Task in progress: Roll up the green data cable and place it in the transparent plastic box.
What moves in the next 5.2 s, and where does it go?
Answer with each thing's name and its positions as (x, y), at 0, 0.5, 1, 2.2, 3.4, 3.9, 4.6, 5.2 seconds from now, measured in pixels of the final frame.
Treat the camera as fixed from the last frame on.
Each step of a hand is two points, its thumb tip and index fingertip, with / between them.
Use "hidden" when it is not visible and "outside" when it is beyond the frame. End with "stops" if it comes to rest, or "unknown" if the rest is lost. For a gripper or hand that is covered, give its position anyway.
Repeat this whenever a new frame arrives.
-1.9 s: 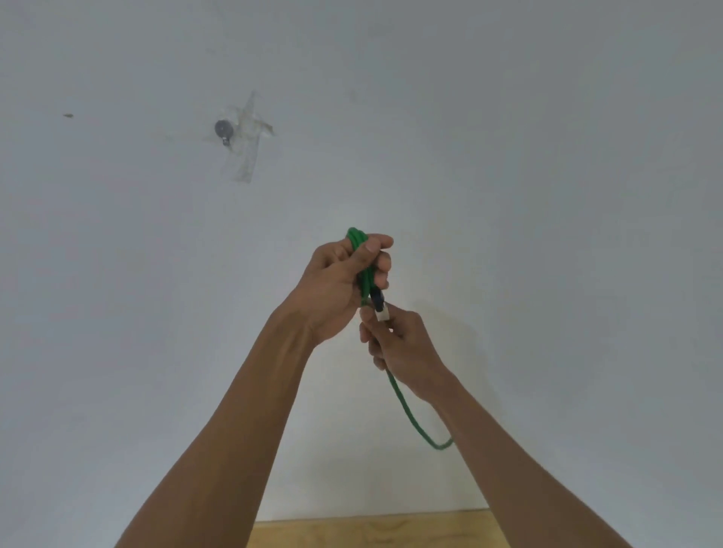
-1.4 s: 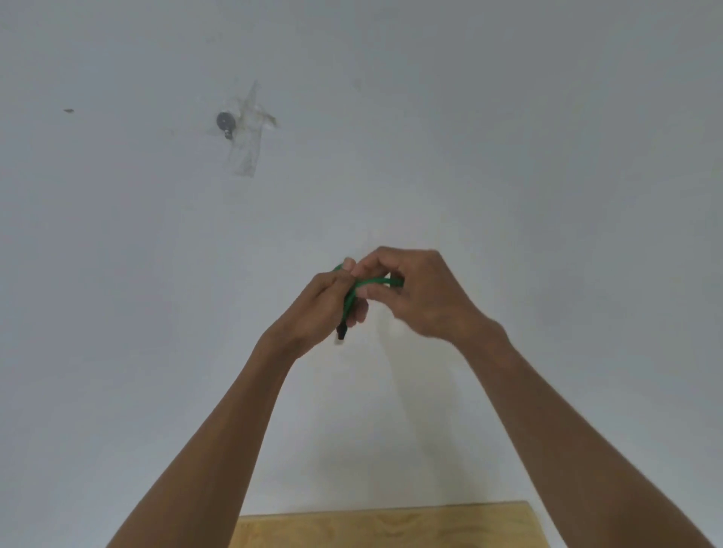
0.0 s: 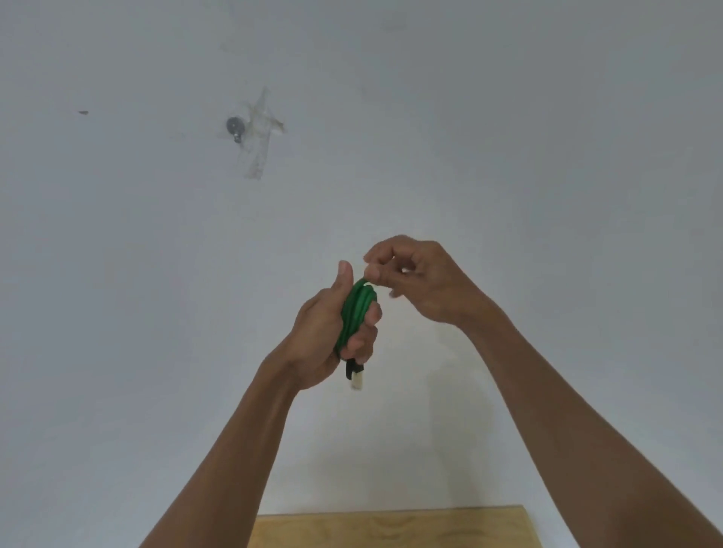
green data cable: (356, 314) (350, 308) (329, 313) (334, 325) (347, 330) (337, 346) (316, 368) (272, 440)
left hand: (351, 259)/(373, 323) (342, 250)/(330, 309) (306, 275)/(311, 316) (319, 286)/(327, 320) (359, 302)/(357, 317) (351, 313)/(351, 328) (311, 324)/(322, 344) (238, 401)/(267, 410)
right hand: (363, 271)/(369, 277) (357, 266)/(355, 280) (357, 296)/(339, 282) (329, 323)/(338, 297) (353, 323)/(360, 308) (347, 339)/(355, 331) (326, 358)/(337, 333) (281, 428)/(296, 407)

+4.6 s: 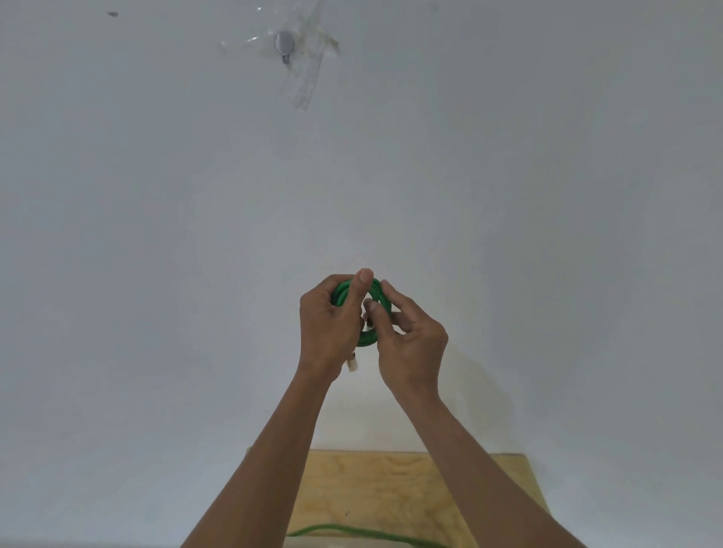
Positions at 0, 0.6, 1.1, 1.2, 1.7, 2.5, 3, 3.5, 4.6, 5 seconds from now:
green data cable: (363, 312) (308, 380) (335, 522) outside outside outside outside stops
green data cable: (390, 537) (390, 537) (390, 537) (390, 537) (390, 537) (390, 537) (390, 537) (390, 537) (358, 386) (343, 310)
left hand: (362, 268)/(369, 289) (280, 340)/(309, 351) (268, 482)/(277, 480) (271, 521)/(274, 513) outside/(270, 539) outside/(270, 542) (295, 501)/(290, 475) (372, 504)/(376, 496) (351, 393)/(345, 395) (276, 389)/(279, 397)
right hand: (373, 303)/(384, 280) (324, 368)/(337, 349) (348, 512)/(359, 492) (348, 544)/(358, 529) outside outside (370, 504)/(377, 492) (446, 504)/(438, 501) (363, 387)/(362, 390) (364, 320)/(364, 317)

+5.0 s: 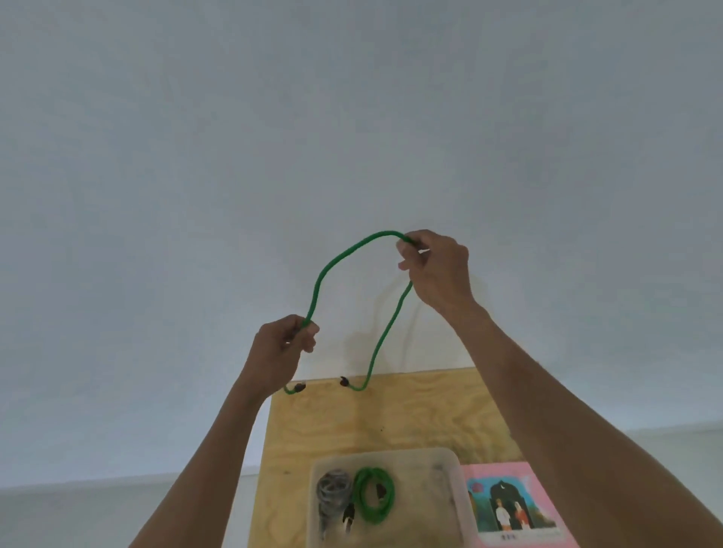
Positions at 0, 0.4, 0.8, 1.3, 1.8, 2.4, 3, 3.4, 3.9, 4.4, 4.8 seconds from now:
green data cable: (378, 235) (381, 210) (419, 172) (449, 161) (457, 222) (448, 169) (492, 105) (476, 159) (483, 145) (427, 117) (437, 177)
left hand: (313, 325)/(317, 333) (341, 217)/(357, 229) (394, 230)/(405, 250) (462, 177)/(476, 193) (505, 119)/(521, 112) (452, 62)/(469, 43) (461, 97)/(463, 160) (508, 114)/(529, 154) (522, 96)/(537, 105) (453, 89)/(465, 98) (456, 133)/(457, 191)
right hand: (403, 244)/(401, 241) (332, 355)/(331, 336) (401, 227)/(395, 229) (438, 112)/(434, 142) (449, 140)/(423, 132) (441, 164)/(434, 173) (467, 119)/(472, 106) (476, 105)/(470, 96) (463, 191)/(474, 191) (443, 194)/(437, 181) (469, 138)/(469, 125)

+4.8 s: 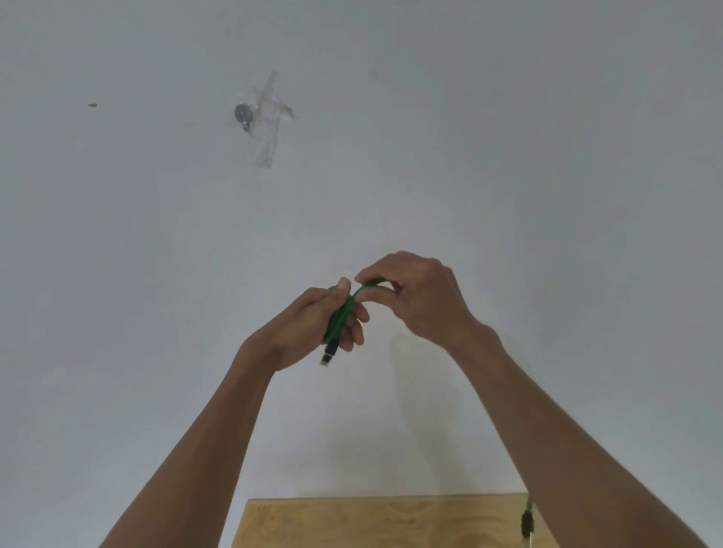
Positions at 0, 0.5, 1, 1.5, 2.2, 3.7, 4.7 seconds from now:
green data cable: (341, 314) (374, 314) (347, 283) (333, 290) (360, 348) (340, 327) (339, 317)
left hand: (351, 283)/(363, 324) (384, 282)/(403, 306) (353, 255)/(375, 268) (346, 283)/(355, 305) (372, 314)/(389, 348) (333, 276)/(339, 347) (304, 267)/(338, 323)
right hand: (359, 287)/(361, 277) (380, 315)/(369, 334) (353, 329)/(345, 337) (352, 338)/(337, 314) (362, 310)/(355, 311) (338, 301)/(343, 310) (340, 283)/(334, 291)

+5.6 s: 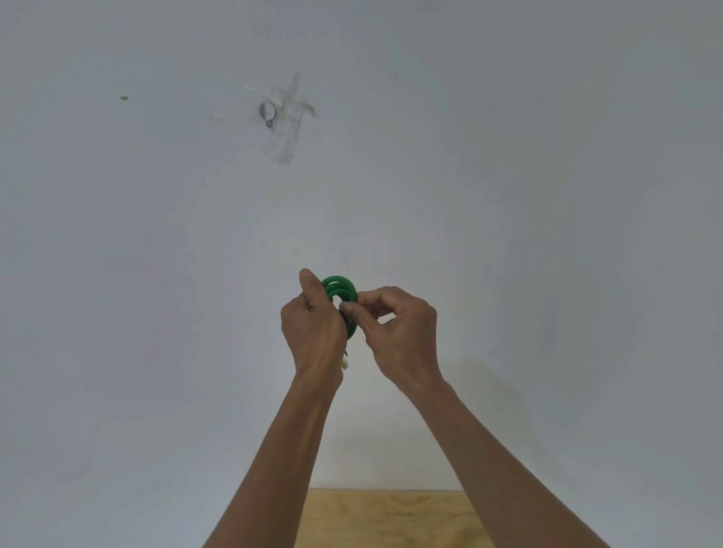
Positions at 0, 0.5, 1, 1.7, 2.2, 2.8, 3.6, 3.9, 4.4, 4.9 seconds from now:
green data cable: (339, 304) (353, 312) (346, 325) (352, 335) (360, 350) (351, 334) (336, 426) (330, 500) outside outside
left hand: (300, 269)/(327, 313) (319, 279)/(348, 318) (360, 286)/(351, 325) (377, 302)/(355, 327) (369, 313)/(341, 341) (361, 291)/(342, 336) (312, 387)/(338, 394) (315, 459)/(330, 457) outside outside
right hand: (347, 303)/(354, 302) (347, 311)/(353, 305) (341, 321)/(338, 321) (367, 305)/(359, 352) (381, 296)/(379, 359) (356, 333)/(354, 324) (350, 425)/(354, 407) (346, 493)/(351, 474) outside outside

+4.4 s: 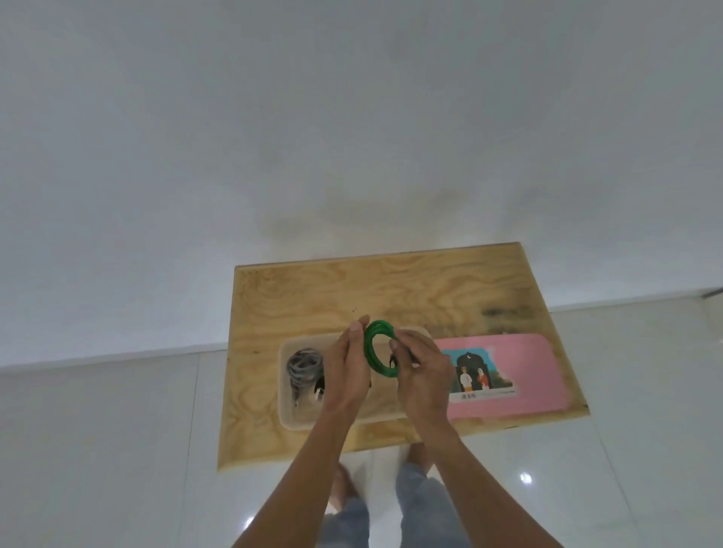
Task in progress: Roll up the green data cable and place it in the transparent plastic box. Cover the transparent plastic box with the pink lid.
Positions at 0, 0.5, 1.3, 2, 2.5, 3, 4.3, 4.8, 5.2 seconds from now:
green data cable: (382, 348) (390, 362) (389, 361) (405, 361) (405, 361) (405, 361) hidden hidden hidden
pink lid with picture sticker: (497, 375) (497, 375) (497, 375) (497, 375) (502, 373) (514, 348) (357, 379) (358, 376) (358, 382)
left hand: (355, 322)/(369, 315) (308, 363)/(289, 347) (313, 365)/(288, 344) (428, 344)/(402, 323) (483, 378)/(463, 363) (505, 350)/(461, 332) (344, 381)/(294, 362) (341, 378)/(289, 359) (339, 387)/(290, 368)
right hand: (398, 342)/(395, 331) (405, 359)/(397, 346) (397, 355)/(400, 341) (504, 340)/(513, 318) (542, 372)/(551, 345) (549, 350)/(559, 327) (395, 380)/(420, 347) (398, 380)/(418, 349) (397, 390)/(414, 354)

